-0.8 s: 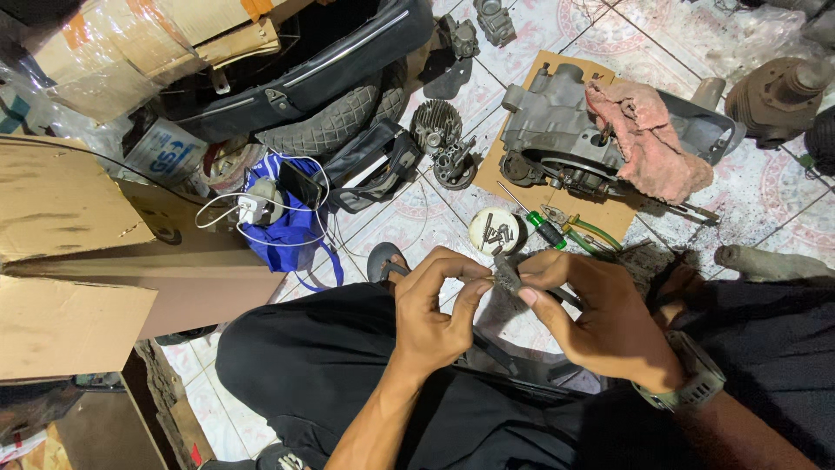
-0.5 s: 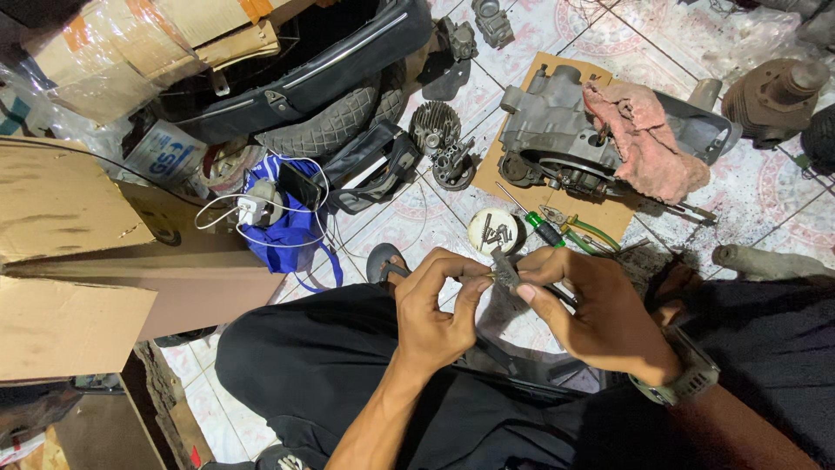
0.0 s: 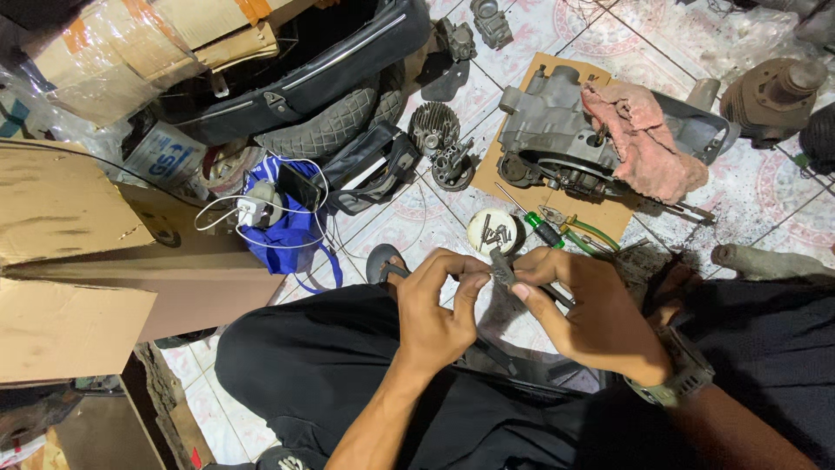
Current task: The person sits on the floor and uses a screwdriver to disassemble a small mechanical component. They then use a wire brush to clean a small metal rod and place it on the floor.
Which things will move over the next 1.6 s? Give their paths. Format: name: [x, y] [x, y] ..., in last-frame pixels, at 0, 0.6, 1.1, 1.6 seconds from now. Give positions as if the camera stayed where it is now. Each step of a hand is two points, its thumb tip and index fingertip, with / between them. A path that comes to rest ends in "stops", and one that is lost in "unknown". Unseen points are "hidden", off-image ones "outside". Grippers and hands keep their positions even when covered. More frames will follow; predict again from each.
small grey metal component: [502, 269] [555, 244] [524, 268] [518, 265]
black-handled screwdriver: [557, 295] [601, 290] hidden hidden
right hand: [520, 281]/[528, 283] [562, 265]/[587, 271] [535, 293]/[560, 309] [533, 294]/[548, 300]

